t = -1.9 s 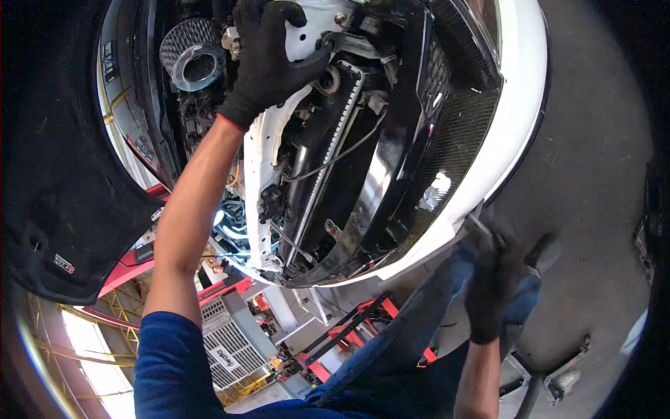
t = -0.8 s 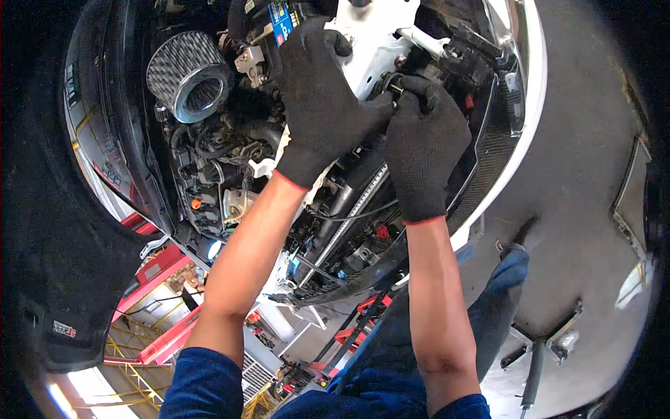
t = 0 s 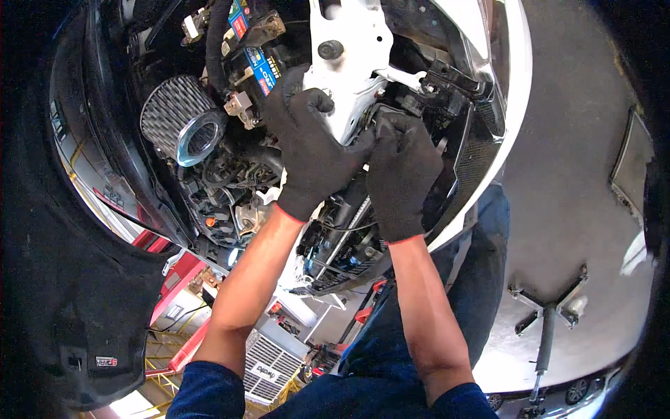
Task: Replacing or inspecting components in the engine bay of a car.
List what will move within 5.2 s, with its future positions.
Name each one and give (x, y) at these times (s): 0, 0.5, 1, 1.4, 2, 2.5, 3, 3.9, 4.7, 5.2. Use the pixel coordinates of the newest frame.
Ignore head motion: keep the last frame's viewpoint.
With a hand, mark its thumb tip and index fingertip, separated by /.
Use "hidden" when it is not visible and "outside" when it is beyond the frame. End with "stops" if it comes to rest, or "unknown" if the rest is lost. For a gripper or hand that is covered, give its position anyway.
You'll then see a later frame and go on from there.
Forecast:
left hand: (368, 125)/(323, 96) (365, 125)/(326, 97) (369, 127)/(326, 96) (367, 126)/(326, 99) (368, 124)/(326, 95) (369, 125)/(320, 90) (369, 126)/(321, 96) (375, 118)/(335, 83) (349, 105)/(329, 79) (357, 109)/(331, 78)
right hand: (386, 124)/(389, 119) (393, 130)/(394, 120) (389, 128)/(390, 127) (392, 130)/(391, 123) (388, 131)/(391, 125) (380, 128)/(386, 122) (380, 125)/(383, 117) (393, 113)/(404, 108) (389, 119)/(401, 108) (408, 124)/(420, 118)

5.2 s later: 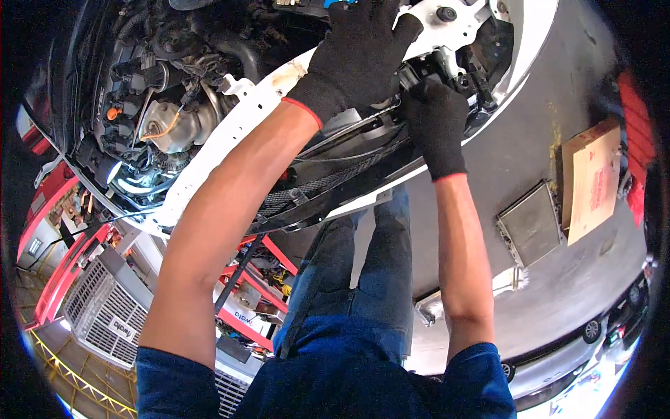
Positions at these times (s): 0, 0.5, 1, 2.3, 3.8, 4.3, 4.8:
small silver bolt: hidden (439, 124) hidden (112, 270) hidden hidden hidden
left hand: (397, 56)/(406, 23) (410, 63)/(407, 48) (267, 298)/(256, 281) (118, 273)/(121, 272) (66, 115)/(67, 117) (66, 86)/(68, 85) (74, 34)/(74, 34)
right hand: (408, 92)/(418, 93) (435, 135)/(435, 112) (286, 296)/(278, 282) (113, 275)/(113, 271) (61, 118)/(62, 117) (62, 72)/(63, 71) (72, 41)/(73, 41)

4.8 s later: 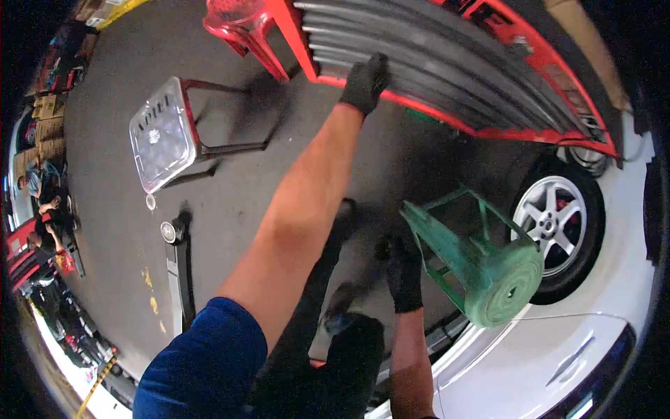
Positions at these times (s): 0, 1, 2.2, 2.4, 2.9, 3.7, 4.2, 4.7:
small silver bolt: hidden hidden hidden (389, 131) (388, 122) (358, 155) (340, 172) hidden
tool chest drawer: (429, 96) (369, 130) (386, 131) stops
left hand: (384, 83)/(385, 70) (361, 176)/(349, 159) (338, 123)/(348, 116) (332, 126)/(340, 121) (325, 126)/(322, 117) (320, 173)/(317, 168) (316, 177)/(322, 174) (324, 198)/(322, 188)
right hand: (391, 242)/(384, 237) (388, 158)/(390, 150) (404, 186)/(405, 176) (388, 138)/(393, 137) (398, 122)/(391, 123) (364, 154)/(355, 145) (344, 171)/(336, 171) (324, 182)/(320, 176)

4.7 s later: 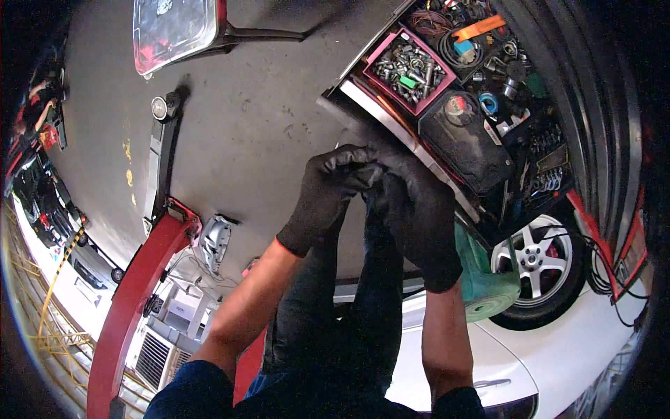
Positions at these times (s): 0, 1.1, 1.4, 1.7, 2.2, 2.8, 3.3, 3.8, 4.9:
long silver bolt: hidden (368, 126) (367, 126) (372, 124) (363, 118) (381, 81) (408, 112) (393, 146) hidden
flat silver washer: hidden hidden hidden hidden hidden (410, 65) (410, 111) (391, 146) hidden
left hand: (373, 177)/(375, 162) (358, 130)/(358, 128) (359, 130)/(357, 128) (365, 130)/(363, 127) (353, 124)/(357, 123) (368, 91)/(373, 88) (397, 110)/(400, 116) (392, 152)/(390, 144) (367, 129)/(360, 121)
right hand: (387, 176)/(385, 161) (407, 90)/(398, 58) (403, 112)/(398, 78) (420, 81)/(412, 62) (387, 63)/(391, 59) (419, 79)/(419, 71) (420, 123)/(423, 114) (403, 157)/(409, 150) (416, 107)/(404, 80)

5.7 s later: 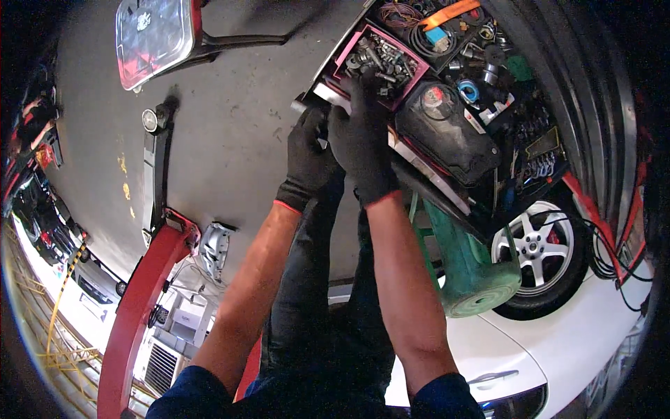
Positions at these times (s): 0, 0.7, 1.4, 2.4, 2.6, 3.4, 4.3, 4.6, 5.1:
right hand: (341, 106)/(351, 79) (350, 86)/(380, 63) (379, 103)/(377, 75) (417, 79)/(392, 66) (432, 85)/(411, 72) (409, 85)/(388, 63) (401, 71)/(391, 47) (368, 67)/(372, 55) (403, 77)/(402, 68)

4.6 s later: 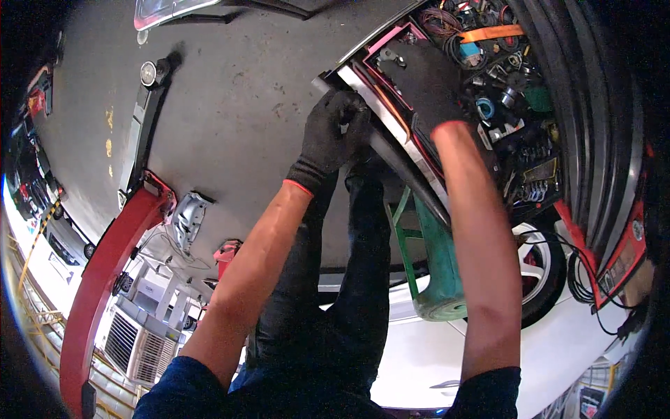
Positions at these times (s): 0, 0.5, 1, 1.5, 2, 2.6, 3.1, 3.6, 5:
long silver bolt: hidden (358, 105) (364, 98) (351, 96) (346, 95) (346, 93) (351, 91) (387, 107) (396, 148)
large silver washer: hidden (425, 73) (404, 69) hidden hidden hidden hidden hidden hidden
grey metal washer: hidden hidden hidden hidden hidden hidden hidden (391, 104) (399, 145)
left hand: (365, 115)/(359, 105) (359, 114)/(357, 103) (362, 107)/(359, 98) (349, 102)/(346, 98) (343, 100)/(343, 97) (341, 100)/(341, 93) (344, 102)/(344, 95) (381, 119)/(381, 110) (379, 156)/(387, 137)
right hand: (394, 61)/(399, 51) (429, 78)/(428, 70) (404, 69)/(402, 57) (397, 56)/(401, 52) (408, 53)/(412, 42) (446, 67)/(450, 56) (416, 50)/(421, 40) (398, 115)/(398, 100) (397, 157)/(404, 143)

